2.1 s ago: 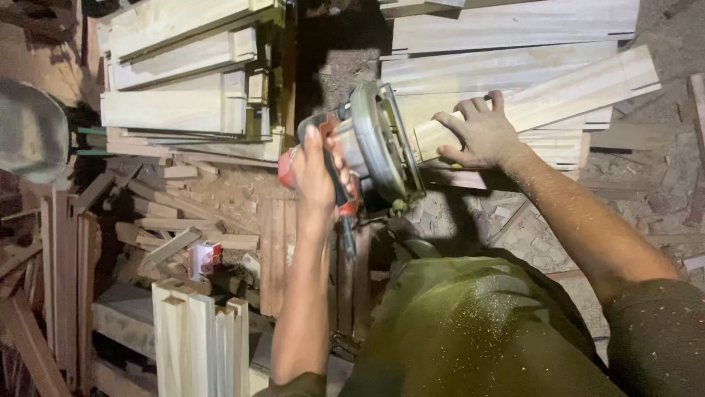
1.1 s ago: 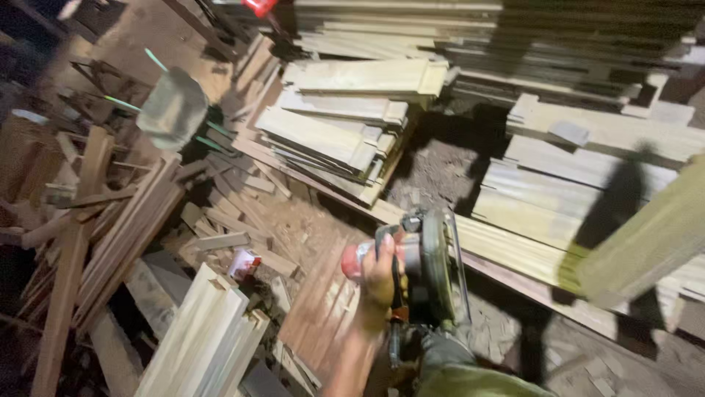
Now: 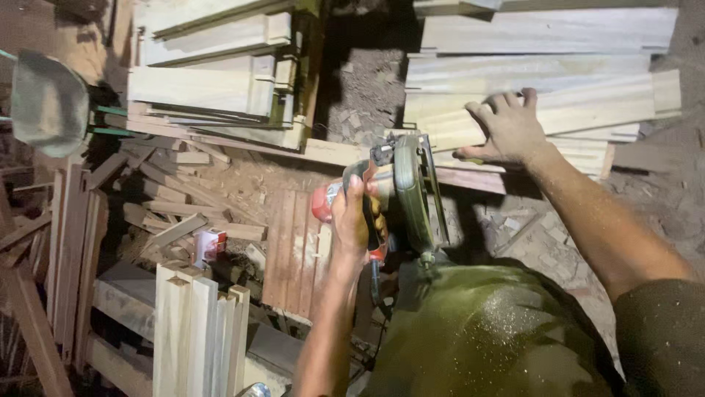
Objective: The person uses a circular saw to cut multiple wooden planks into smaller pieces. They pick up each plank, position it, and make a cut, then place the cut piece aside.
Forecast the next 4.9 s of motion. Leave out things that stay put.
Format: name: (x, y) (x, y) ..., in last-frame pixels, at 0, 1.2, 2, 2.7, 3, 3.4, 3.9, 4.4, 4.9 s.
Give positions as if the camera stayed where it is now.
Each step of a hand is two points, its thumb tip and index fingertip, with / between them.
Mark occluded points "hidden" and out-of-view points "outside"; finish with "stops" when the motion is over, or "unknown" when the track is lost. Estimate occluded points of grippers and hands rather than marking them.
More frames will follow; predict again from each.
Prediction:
red and grey circular saw: (388, 198) (405, 175) (405, 167) (407, 156) (406, 151) (405, 145) (406, 138) (397, 117) (370, 193)
pale slotted wooden plank: (545, 114) (543, 116) (547, 117) (550, 115) (549, 114) (550, 114) (549, 118) (550, 125) (572, 129)
left hand: (352, 177)/(375, 187) (369, 155)/(383, 171) (369, 142)/(388, 157) (368, 132)/(384, 151) (368, 124)/(385, 147) (366, 119)/(382, 140) (368, 104)/(386, 127) (361, 80)/(378, 110) (332, 165)/(350, 179)
right hand: (458, 157)/(472, 106) (452, 153)/(464, 111) (453, 158)/(464, 114) (456, 160)/(464, 114) (456, 160)/(466, 115) (457, 160)/(466, 115) (461, 164)/(466, 119) (459, 160)/(464, 116) (453, 138)/(453, 127)

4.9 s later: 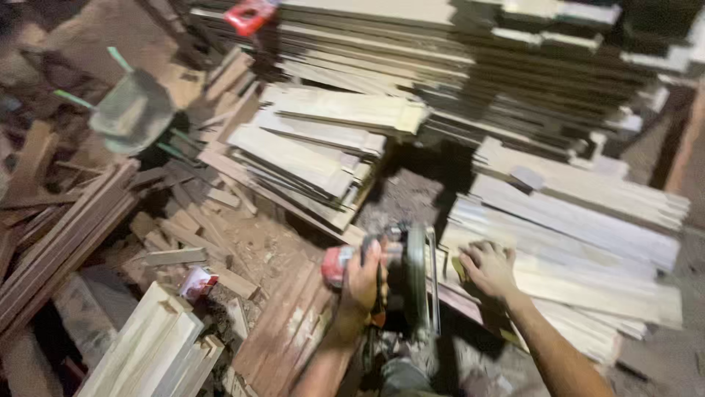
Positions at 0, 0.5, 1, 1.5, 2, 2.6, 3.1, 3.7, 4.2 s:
red and grey circular saw: (394, 278) (368, 284) (376, 289) (401, 282) (428, 286) (443, 287) (443, 283) (442, 276) (442, 269)
pale slotted wooden plank: (562, 287) (554, 292) (534, 253) (530, 263) (555, 268) (551, 268) (554, 270) stops
left hand: (372, 246)/(381, 261) (347, 249)/(360, 263) (351, 258)/(365, 280) (363, 246)/(384, 258) (402, 261)/(415, 262) (416, 260)/(429, 266) (417, 257)/(430, 266) (418, 250)/(432, 255) (416, 242)/(426, 257)
right hand: (464, 261)/(466, 253) (499, 315)/(490, 267) (483, 276)/(497, 232) (485, 281)/(492, 239) (482, 280)/(494, 240) (472, 280)/(483, 244) stops

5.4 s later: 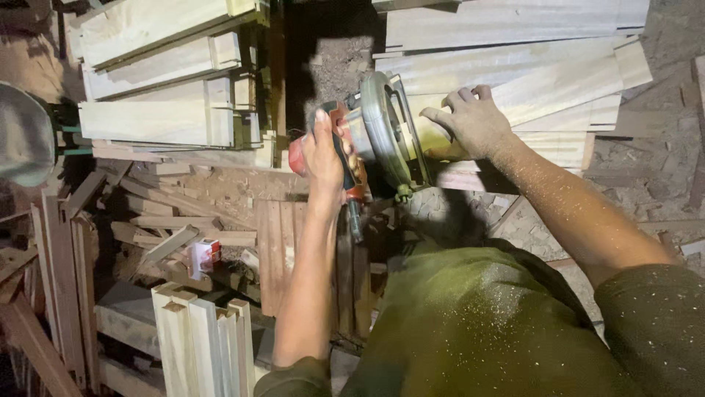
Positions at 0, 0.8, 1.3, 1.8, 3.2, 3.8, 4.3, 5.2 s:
red and grey circular saw: (363, 141) (323, 213) (328, 218) (338, 216) (309, 231) (310, 235) (306, 237) (341, 230)
pale slotted wooden plank: (518, 99) (482, 110) (503, 134) (531, 122) hidden outside stops
pale slotted wooden plank: outside outside outside outside outside outside outside (559, 121)
small wooden offcut block: outside outside outside outside outside outside outside (422, 128)
left hand: (317, 109)/(341, 132) (261, 206)/(291, 210) (269, 203)/(298, 205) (290, 202)/(318, 213) (265, 227)/(283, 214) (259, 231)/(273, 224) (254, 238)/(275, 225) (276, 228)/(305, 230)
right hand: (433, 157)/(427, 111) (535, 124)/(543, 60) (534, 194)/(579, 148) (564, 178)/(568, 161) outside (493, 5)/outside outside (535, 150)/(540, 99)

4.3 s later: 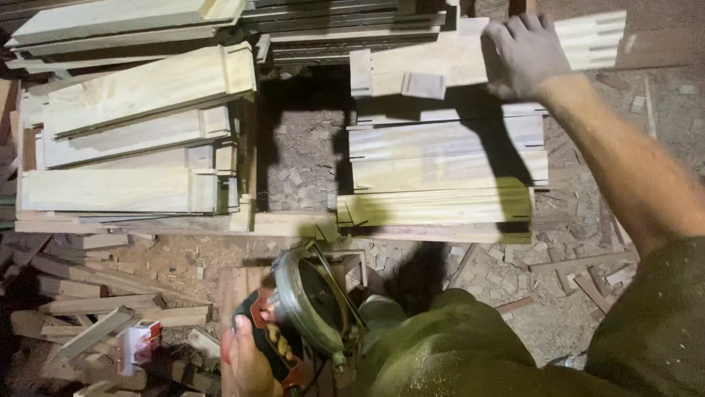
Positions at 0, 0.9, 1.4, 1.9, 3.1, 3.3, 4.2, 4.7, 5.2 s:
red and grey circular saw: (297, 314) (336, 305) (333, 304) (330, 303) (346, 298) (353, 297) (370, 260) (370, 248) (371, 247)
pale slotted wooden plank: (485, 57) (533, 192) (537, 206) (458, 193) (483, 172) (483, 174) (479, 175) (483, 169) (485, 168)
small wooden offcut block: (423, 86) (414, 204) (414, 204) hidden hidden hidden hidden hidden hidden
left hand: (240, 322)/(262, 302) (267, 310)/(297, 307) (271, 311)/(298, 307) (262, 311)/(294, 309) (289, 299)/(316, 298) (302, 291)/(329, 288) (332, 249)/(352, 258) (330, 235)/(349, 256) (330, 235)/(348, 251)
right hand: (494, 88)/(495, 32) (511, 216)/(509, 170) (516, 230)/(507, 191) (448, 213)/(444, 181) (421, 212)/(412, 163) (413, 189)/(414, 149) (404, 208)/(404, 164) stops

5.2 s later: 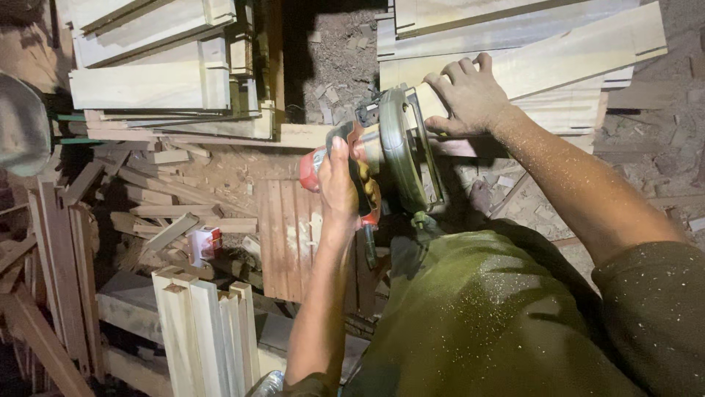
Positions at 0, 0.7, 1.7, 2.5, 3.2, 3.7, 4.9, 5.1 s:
red and grey circular saw: (378, 157) (375, 152) (371, 140) (370, 132) (371, 121) (366, 106) (327, 193) (329, 194)
pale slotted wooden plank: (521, 68) (520, 72) (523, 70) (525, 71) (527, 76) (529, 80) (551, 123) (529, 79)
left hand: (332, 140)/(354, 161) (332, 136)/(356, 150) (329, 122)/(350, 135) (325, 107)/(353, 121) (326, 93)/(348, 115) (319, 70)/(343, 99) (269, 186)/(302, 174) (274, 186)/(303, 167)
right hand: (428, 124)/(431, 78) (428, 127)/(431, 80) (431, 128)/(431, 83) (432, 133)/(432, 86) (434, 136)/(433, 90) (434, 136)/(434, 90) (478, 164)/(449, 117) (456, 116)/(456, 59)

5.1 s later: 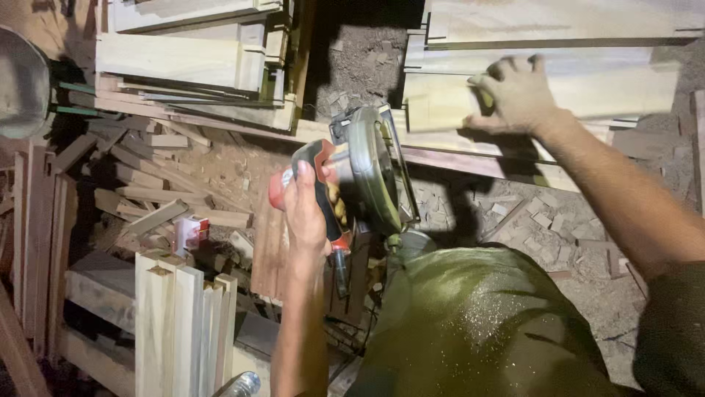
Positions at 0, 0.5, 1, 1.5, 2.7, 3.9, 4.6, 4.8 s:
red and grey circular saw: (350, 179) (386, 166) (386, 164) (387, 157) (387, 144) (387, 130) (370, 118) (357, 158)
pale slotted wooden plank: (540, 97) (527, 95) (525, 97) (529, 97) (532, 100) (535, 101) (536, 107) (539, 98)
left hand: (300, 163)/(327, 151) (346, 149)/(369, 144) (352, 143)/(374, 160) (352, 137)/(372, 155) (350, 123)/(369, 142) (348, 98)/(367, 119) (326, 86)/(348, 113) (305, 136)/(333, 147)
right hand: (468, 125)/(473, 72) (438, 140)/(444, 92) (435, 140)/(443, 93) (437, 139)/(444, 95) (441, 147)/(446, 100) (446, 150)/(446, 105) (468, 147)/(464, 100) (504, 134)/(517, 82)

